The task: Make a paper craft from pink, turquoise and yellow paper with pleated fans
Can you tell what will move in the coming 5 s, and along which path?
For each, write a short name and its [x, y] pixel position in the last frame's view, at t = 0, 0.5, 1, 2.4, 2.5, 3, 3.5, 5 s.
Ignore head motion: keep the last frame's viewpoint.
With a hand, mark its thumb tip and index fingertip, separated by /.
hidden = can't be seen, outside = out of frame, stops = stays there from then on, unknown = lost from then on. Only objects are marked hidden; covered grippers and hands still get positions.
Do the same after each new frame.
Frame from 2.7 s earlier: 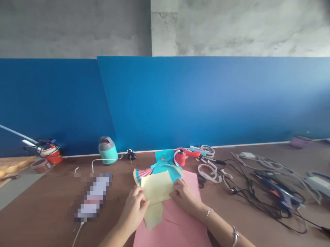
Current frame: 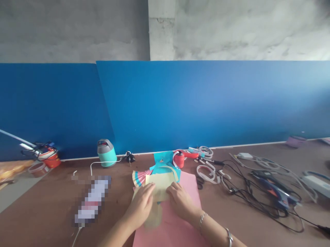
yellow paper sheet: [158, 192] [160, 195] [160, 195] [157, 196] [157, 196] [156, 195] [154, 193] [152, 196]
left hand: [151, 197]/[158, 185] [147, 192]/[149, 178] [148, 197]/[151, 182] [147, 198]/[152, 185] [146, 198]/[152, 185] [144, 198]/[153, 183] [152, 196]/[160, 184] [156, 192]/[166, 183]
right hand: [172, 193]/[167, 196] [152, 201]/[148, 200] [150, 202]/[153, 207] [165, 204]/[158, 210] [169, 203]/[160, 210] [164, 200]/[158, 201] [160, 198]/[158, 200] [166, 201]/[164, 206]

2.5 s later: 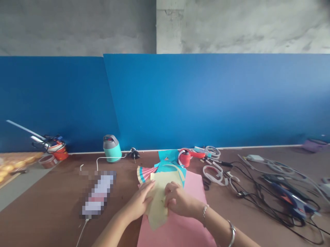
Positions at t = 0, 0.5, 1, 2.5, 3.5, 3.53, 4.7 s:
yellow paper sheet: [161, 194] [160, 193] [159, 190] [158, 192] [157, 192] [157, 192] [144, 203]
yellow paper strip: hidden hidden hidden [173, 173] [174, 172] [174, 172] [190, 167]
left hand: [150, 196]/[156, 183] [147, 196]/[157, 182] [156, 194]/[165, 183] [160, 190]/[170, 182] [157, 204]/[163, 205] [156, 204]/[163, 205] [132, 211]/[139, 209]
right hand: [173, 203]/[164, 209] [168, 199]/[162, 200] [164, 197]/[162, 199] [170, 200]/[168, 205] [176, 188]/[176, 188] [176, 188]/[176, 188] [192, 176]/[196, 180]

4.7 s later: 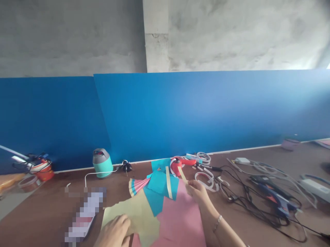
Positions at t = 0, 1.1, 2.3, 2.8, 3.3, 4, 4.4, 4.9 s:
yellow paper sheet: [131, 218] [117, 213] stops
yellow paper strip: [183, 176] [189, 180] [169, 193] [168, 190] stops
pink paper sheet: [181, 220] [189, 202] [166, 223] [168, 224] [170, 226] [163, 223] stops
turquoise paper sheet: [160, 190] [160, 190] [156, 183] stops
white tape roll: [204, 179] [204, 179] [204, 179] [204, 179] [203, 172] [166, 177] [167, 182] [169, 183]
left hand: [123, 232]/[132, 229] [161, 206]/[164, 195] outside/[170, 216] outside/[169, 219] outside/[168, 225] [159, 186]/[160, 175] [160, 189]/[163, 187] [162, 193]/[162, 187]
right hand: [185, 185]/[189, 188] [198, 178]/[198, 179] [181, 191]/[179, 194] [190, 185]/[186, 182] [201, 174]/[200, 175] [168, 185]/[165, 181] [167, 192]/[162, 191] [168, 194]/[163, 191]

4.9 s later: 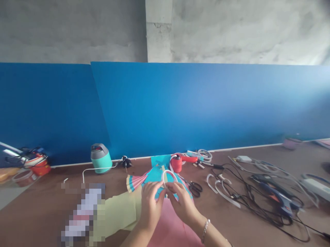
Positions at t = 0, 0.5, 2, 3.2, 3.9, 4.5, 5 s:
white tape roll: [170, 180] [172, 181] [179, 178] [181, 178] [180, 186] stops
strip of white tape: hidden [162, 185] [166, 184] [164, 183] [162, 198] stops
left hand: [163, 190]/[163, 184] [158, 184]/[159, 188] [156, 183]/[156, 187] [152, 182]/[151, 186] [145, 197]/[144, 200] [144, 197]/[143, 200] [144, 194]/[142, 198]
right hand: [169, 191]/[163, 188] [169, 189]/[171, 195] [180, 184]/[175, 185] [180, 183]/[179, 185] [184, 196]/[179, 198] [182, 195]/[178, 195] [182, 192]/[179, 194]

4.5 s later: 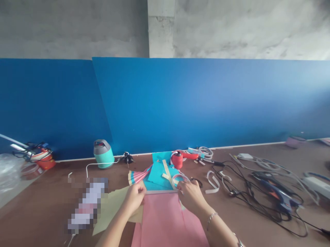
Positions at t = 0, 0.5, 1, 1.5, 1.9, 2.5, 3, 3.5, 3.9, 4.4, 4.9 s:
white tape roll: [181, 182] [181, 182] [182, 174] [185, 170] [207, 173] [210, 175] stops
strip of white tape: [162, 191] [162, 190] [161, 182] [166, 180] [151, 170] [159, 184] [160, 191] stops
left hand: [146, 191]/[144, 194] [145, 189]/[144, 193] [145, 183]/[147, 188] [150, 186]/[154, 188] [141, 172]/[143, 177] [144, 182]/[142, 187] [149, 194]/[144, 196] [149, 192]/[144, 195] stops
right hand: [183, 191]/[179, 191] [183, 188]/[180, 190] [185, 181]/[180, 179] [187, 175]/[184, 176] [201, 175]/[198, 166] [174, 184]/[172, 188] [175, 187]/[173, 183] [177, 191]/[175, 194] [178, 190]/[173, 183] [177, 186]/[173, 181] [180, 189]/[175, 181]

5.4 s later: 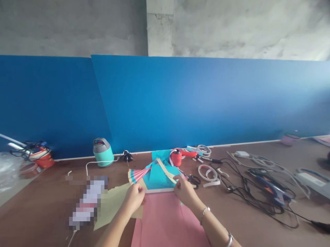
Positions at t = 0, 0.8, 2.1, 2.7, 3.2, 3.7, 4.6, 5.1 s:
left hand: [147, 191]/[143, 193] [144, 192]/[143, 194] [141, 193]/[144, 194] stops

